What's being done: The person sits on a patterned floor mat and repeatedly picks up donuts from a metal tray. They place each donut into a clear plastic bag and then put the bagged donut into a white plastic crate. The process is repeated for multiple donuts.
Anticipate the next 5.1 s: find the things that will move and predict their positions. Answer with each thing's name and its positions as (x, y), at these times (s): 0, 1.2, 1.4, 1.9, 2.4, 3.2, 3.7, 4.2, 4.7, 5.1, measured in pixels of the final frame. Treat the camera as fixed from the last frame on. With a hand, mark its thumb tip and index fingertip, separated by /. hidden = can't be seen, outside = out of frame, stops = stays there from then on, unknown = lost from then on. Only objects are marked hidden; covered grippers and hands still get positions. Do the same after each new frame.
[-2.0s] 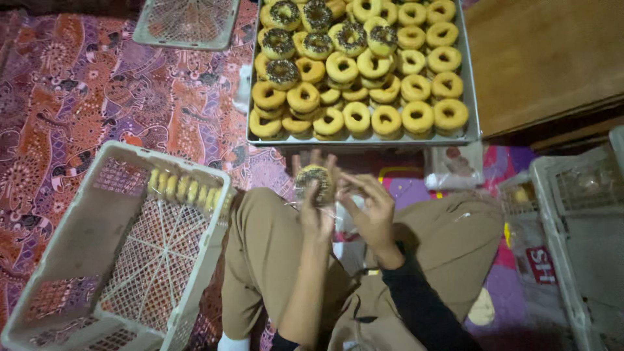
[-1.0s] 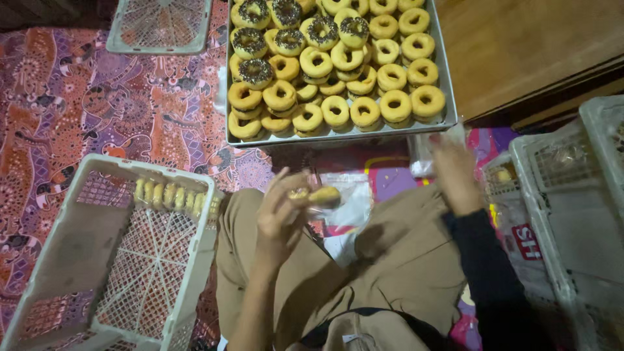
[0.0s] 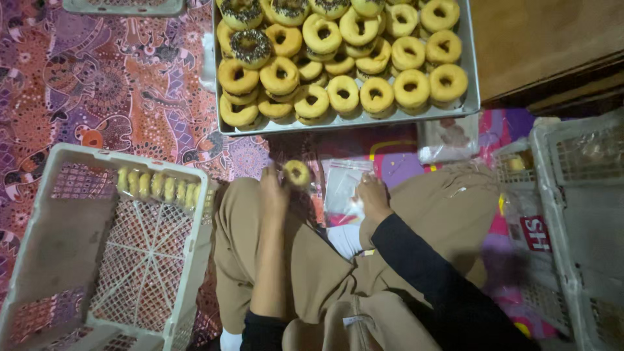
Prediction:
bagged sprinkled donut: (296, 174) (290, 172) (290, 172) (290, 172) (290, 172) (290, 172) (293, 177) (295, 182) (291, 193) (146, 243)
bagged yellow donut: hidden hidden hidden hidden hidden hidden hidden hidden (299, 201) (159, 246)
chocolate sprinkled donut: (250, 47) (250, 47) (254, 41) (314, 183) (346, 205) (358, 231) (295, 183) (297, 173) (287, 182) (143, 237)
clear plastic bag: (347, 185) (282, 178) (273, 182) (300, 187) (348, 218) (372, 264) (296, 186) (288, 174) (276, 183) (122, 243)
left hand: (286, 170)/(278, 168) (258, 175)/(263, 167) (250, 178)/(255, 167) (280, 176)/(287, 151) (326, 187)/(335, 169) (343, 228)/(349, 218) (270, 180)/(269, 180) (282, 177)/(264, 167) (294, 185)/(275, 168) (178, 246)/(129, 233)
right hand: (353, 197)/(359, 189) (244, 70)/(285, 34) (243, 61)/(273, 30) (322, 205)/(327, 168) (355, 222)/(347, 214) (384, 201)/(385, 182) (315, 167)/(314, 173) (305, 180)/(313, 185) (302, 187)/(304, 165) (390, 206)/(386, 186)

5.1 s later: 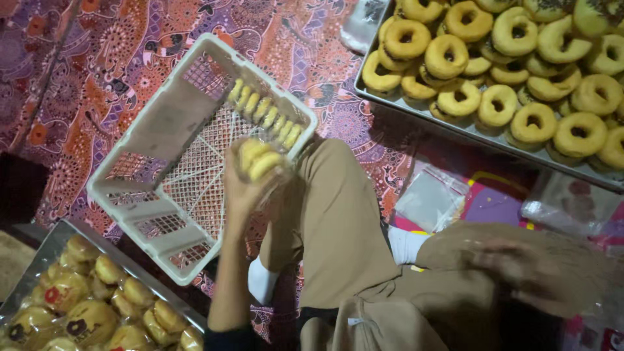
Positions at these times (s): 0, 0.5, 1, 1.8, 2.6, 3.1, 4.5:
bagged sprinkled donut: (257, 158) (285, 146) (284, 149) (282, 156) stops
bagged yellow donut: (265, 167) (290, 152) hidden hidden hidden hidden hidden
chocolate sprinkled donut: (251, 150) (276, 141) (278, 147) (272, 152) stops
golden donut with sprinkled side: (447, 56) (447, 56) (447, 56) (447, 56) (447, 56) (477, 112) (558, 250)
clear plastic bag: (251, 150) (279, 140) (285, 147) (300, 168) hidden hidden hidden
clear plastic bag: hidden hidden (438, 194) (539, 216) (375, 154) (363, 153) (548, 258)
left hand: (281, 175)/(248, 142) (290, 157)/(274, 130) (301, 143)/(285, 123) (510, 250)/(540, 242) (397, 156)/(389, 139) (337, 132)/(355, 125) (538, 265)/(547, 264)
right hand: (501, 243)/(502, 220) (569, 290)/(572, 275) (438, 199)/(447, 193) (509, 236)/(531, 207) (490, 103)/(511, 84) (471, 139)/(501, 82) (529, 268)/(546, 260)

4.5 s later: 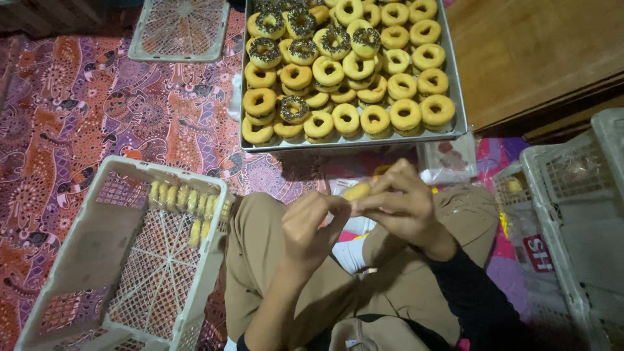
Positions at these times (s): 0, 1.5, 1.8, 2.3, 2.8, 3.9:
golden donut with sprinkled side: (357, 192) (294, 189) stops
chocolate sprinkled donut: (293, 109) (293, 109) (293, 109) (293, 109) (293, 109) (310, 192)
clear plastic bag: (351, 199) (294, 189) stops
clear plastic bag: hidden (345, 202) (347, 201) (351, 202) (261, 187) (298, 200)
left hand: (353, 207)/(348, 202) (326, 198)/(321, 189) (348, 219)/(329, 201) (360, 190)/(362, 189) (233, 174)/(240, 168) (282, 202)/(267, 180)
right hand: (362, 214)/(362, 203) (349, 215)/(352, 194) (354, 201)/(352, 200) (368, 221)/(364, 216) (288, 151)/(302, 135) (308, 207)/(307, 198)

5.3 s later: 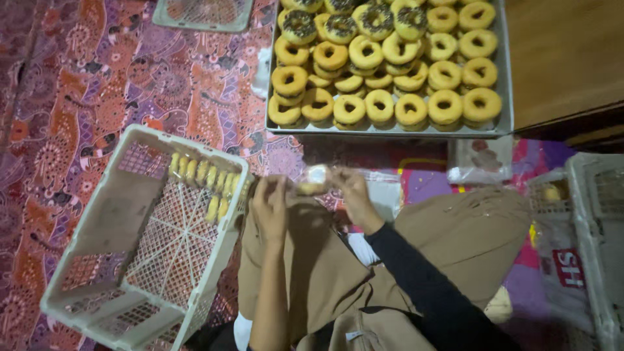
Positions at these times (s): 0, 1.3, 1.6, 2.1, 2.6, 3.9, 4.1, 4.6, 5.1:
golden donut with sprinkled side: (290, 80) (290, 80) (290, 80) (290, 85) (337, 197) (369, 202) (377, 256) (390, 226) (343, 221)
clear plastic bag: hidden (403, 197) (315, 196) (270, 200) (327, 194) (365, 214) (377, 245) (381, 236) (344, 209)
left hand: (283, 180)/(281, 181) (410, 222)/(415, 210) (301, 173)/(306, 172) (250, 190)/(256, 184) (309, 188)/(312, 169) (336, 196)/(330, 173) (378, 212)/(377, 206) (377, 232)/(378, 223) (322, 190)/(328, 188)
right hand: (329, 177)/(330, 183) (400, 216)/(392, 191) (326, 220)/(310, 205) (298, 108)/(289, 66) (335, 220)/(354, 184) (364, 225)/(361, 214) (391, 225)/(387, 205) (386, 245)/(387, 239) (391, 200)/(376, 175)

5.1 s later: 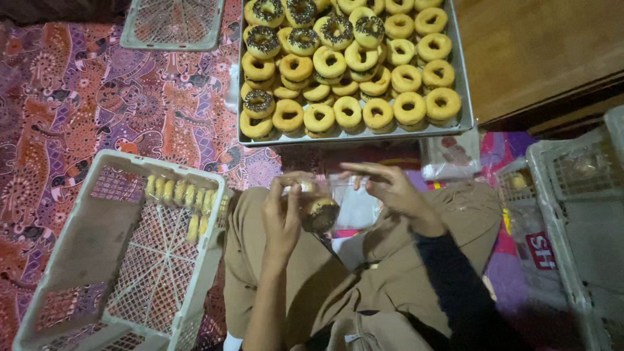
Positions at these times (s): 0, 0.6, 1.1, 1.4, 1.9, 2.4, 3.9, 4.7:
chocolate sprinkled donut: (307, 186) (307, 186) (307, 186) (307, 186) (307, 186) (307, 186) (183, 215) (170, 226)
golden donut with sprinkled side: (320, 214) (316, 230) (318, 238) (310, 233) (307, 214) (302, 204) (169, 208) (160, 220)
clear plastic bag: (320, 203) (315, 222) (316, 229) (308, 225) (304, 208) (301, 204) hidden hidden
left hand: (297, 185)/(303, 183) (297, 201)/(301, 201) (297, 199)/(301, 200) (284, 195)/(290, 196) (279, 190)/(281, 191) (287, 201)/(280, 205) (192, 212)/(157, 206) (344, 191)/(333, 180)
right hand: (364, 190)/(349, 168) (412, 158)/(410, 161) (368, 195)/(361, 186) (442, 161)/(429, 150) (328, 188)/(324, 191) (311, 207)/(316, 211) (356, 213)/(351, 211) (356, 205)/(357, 198)

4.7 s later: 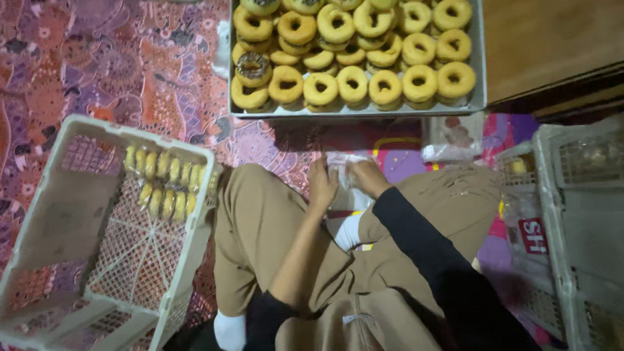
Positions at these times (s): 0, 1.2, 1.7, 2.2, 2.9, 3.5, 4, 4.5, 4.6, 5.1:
chocolate sprinkled donut: (253, 68) (253, 68) (280, 115) (298, 151) (380, 179) (344, 210) (284, 218) (305, 156) (304, 157) (297, 162)
clear plastic bag: (344, 177) (248, 156) (224, 166) (305, 157) (380, 187) (344, 202) (285, 220) (306, 156) (304, 157) (297, 162)
clear plastic bag: hidden hidden hidden hidden hidden hidden (346, 182) (342, 181) (342, 182) (378, 174)
left hand: (338, 167)/(326, 155) (214, 145)/(226, 136) (190, 161)/(207, 145) (299, 152)/(269, 122) (365, 193)/(365, 195) (320, 173)/(321, 172) (264, 222)/(260, 224) (299, 153)/(292, 144) (307, 158)/(298, 144) (383, 203)/(377, 181)
right hand: (349, 181)/(351, 174) (266, 149)/(250, 144) (276, 136)/(296, 102) (331, 173)/(328, 146) (371, 208)/(373, 196) (371, 193)/(366, 168) (301, 209)/(302, 219) (346, 174)/(346, 168) (348, 178)/(346, 169) (362, 196)/(366, 168)

